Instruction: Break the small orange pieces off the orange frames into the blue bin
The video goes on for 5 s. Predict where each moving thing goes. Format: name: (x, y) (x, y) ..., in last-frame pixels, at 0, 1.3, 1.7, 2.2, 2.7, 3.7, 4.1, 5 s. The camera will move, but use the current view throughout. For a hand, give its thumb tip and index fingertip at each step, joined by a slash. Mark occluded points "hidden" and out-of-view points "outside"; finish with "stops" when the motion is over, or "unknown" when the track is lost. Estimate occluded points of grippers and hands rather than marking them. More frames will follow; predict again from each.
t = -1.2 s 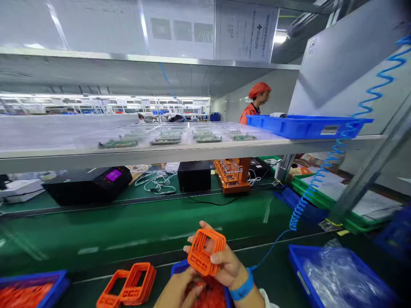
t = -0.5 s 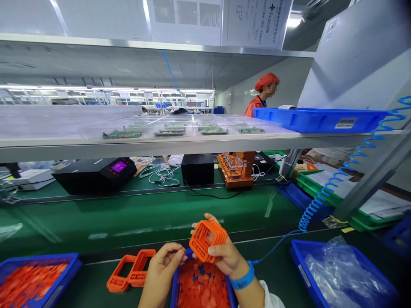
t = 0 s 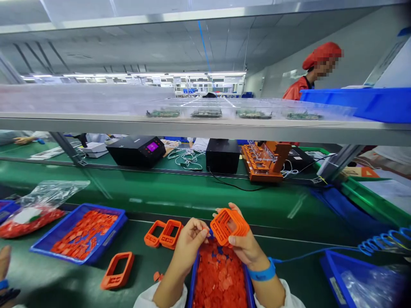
stack of orange plastic frames: (229, 226) (221, 233) (219, 231) (219, 230) (218, 236) (240, 236) (241, 237) (237, 238)
left hand: (208, 227)/(201, 231) (209, 222)/(208, 225) (208, 222)/(208, 221) (201, 218)/(205, 225) (204, 220)/(208, 228) (225, 278)/(230, 276) unknown
right hand: (229, 241)/(229, 206) (214, 254)/(221, 224) (211, 250)/(218, 223) (213, 247)/(218, 221) (214, 250)/(217, 225) (245, 265)/(252, 224) (244, 264)/(252, 224) (239, 263)/(248, 224)

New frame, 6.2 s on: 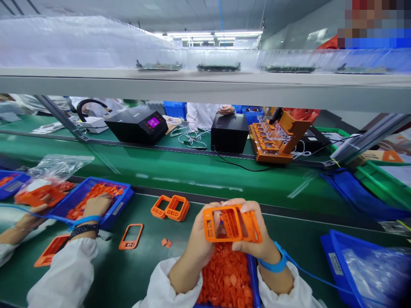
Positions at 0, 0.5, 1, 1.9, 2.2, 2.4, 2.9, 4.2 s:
left hand: (219, 212)/(222, 209) (220, 213)/(221, 212) (218, 213)/(214, 218) (220, 215)/(216, 219) (219, 214)/(217, 218) (208, 209)/(217, 212) (201, 213)/(222, 211) (197, 209)/(216, 207)
right hand: (234, 250)/(242, 213) (225, 250)/(232, 214) (231, 249)/(236, 210) (233, 243)/(238, 207) (237, 243)/(241, 208) (244, 241)/(247, 207) (245, 240)/(250, 206) (238, 252)/(246, 209)

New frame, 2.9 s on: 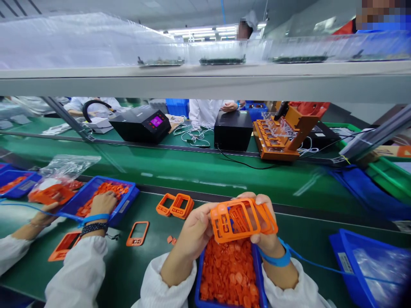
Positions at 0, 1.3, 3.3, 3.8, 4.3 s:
stack of orange plastic frames: (243, 220) (239, 224) (269, 219) stops
right hand: (252, 240)/(256, 204) (245, 251)/(252, 208) (286, 245)/(286, 201) stops

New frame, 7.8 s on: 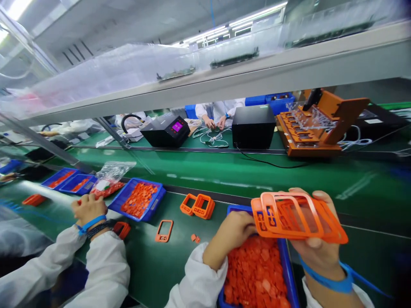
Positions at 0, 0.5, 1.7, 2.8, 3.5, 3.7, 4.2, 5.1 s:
stack of orange plastic frames: (298, 216) (265, 202) (253, 226) (256, 224) (263, 220) (267, 218) (293, 207) (252, 220)
single orange plastic frame: hidden hidden hidden hidden hidden hidden (230, 204) (240, 219)
left hand: (255, 219)/(254, 217) (255, 211)/(254, 214) (244, 212)/(244, 215) (249, 212)/(250, 214) (252, 215)/(254, 207) (251, 214)/(253, 205) (223, 193)/(222, 194) (248, 246)/(233, 203)
right hand: (308, 232)/(312, 196) (279, 203)/(275, 187) (255, 250)/(267, 210) (256, 248)/(269, 211) (266, 243)/(276, 205) (268, 240)/(281, 204) (298, 222)/(310, 192) (254, 246)/(260, 204)

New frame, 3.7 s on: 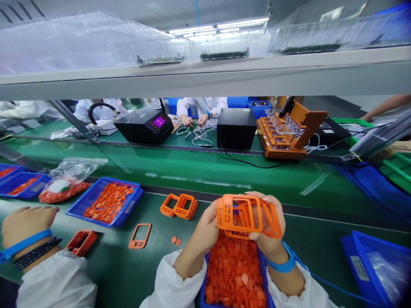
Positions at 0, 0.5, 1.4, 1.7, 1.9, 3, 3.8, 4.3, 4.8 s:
stack of orange plastic frames: (249, 216) (272, 204) (236, 218) (234, 217) (235, 217) (234, 217) (279, 225) (279, 228) (277, 229)
single orange plastic frame: hidden (214, 203) (224, 218) hidden hidden hidden hidden hidden hidden
left hand: (234, 212)/(236, 204) (208, 193)/(207, 193) (231, 244)/(218, 203) (235, 244)/(226, 200) (236, 238)/(228, 200) (236, 238)/(225, 199) (239, 247)/(246, 237) (238, 246)/(242, 245) (242, 249)/(251, 245)
right hand: (250, 237)/(262, 201) (276, 218)/(285, 190) (237, 244)/(243, 203) (232, 246)/(236, 201) (233, 243)/(238, 200) (236, 241)/(243, 201) (295, 260)/(297, 206) (297, 269)/(298, 209) (294, 267)/(292, 207)

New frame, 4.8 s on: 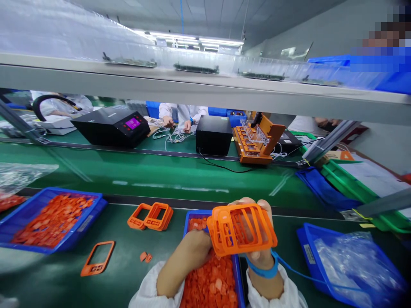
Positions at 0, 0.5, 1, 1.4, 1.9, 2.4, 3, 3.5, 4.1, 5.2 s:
stack of orange plastic frames: (243, 228) (238, 228) (227, 237) (221, 241) (214, 237) (219, 228) (241, 217) (220, 212) (209, 218) (208, 219)
left hand: (217, 254)/(225, 248) (216, 242)/(227, 242) (210, 231)/(213, 234) (210, 225)/(205, 237) (210, 224)/(211, 224) (211, 221)/(218, 215) (190, 205)/(192, 211) (192, 239)/(184, 205) (200, 239)/(192, 207) (197, 238)/(197, 208)
right hand: (254, 262)/(256, 207) (243, 264)/(251, 209) (226, 275)/(239, 217) (220, 280)/(234, 220) (212, 273)/(225, 219) (218, 263)/(230, 211) (248, 241)/(253, 199) (216, 234)/(224, 197) (205, 245)/(209, 204) (205, 245)/(209, 200)

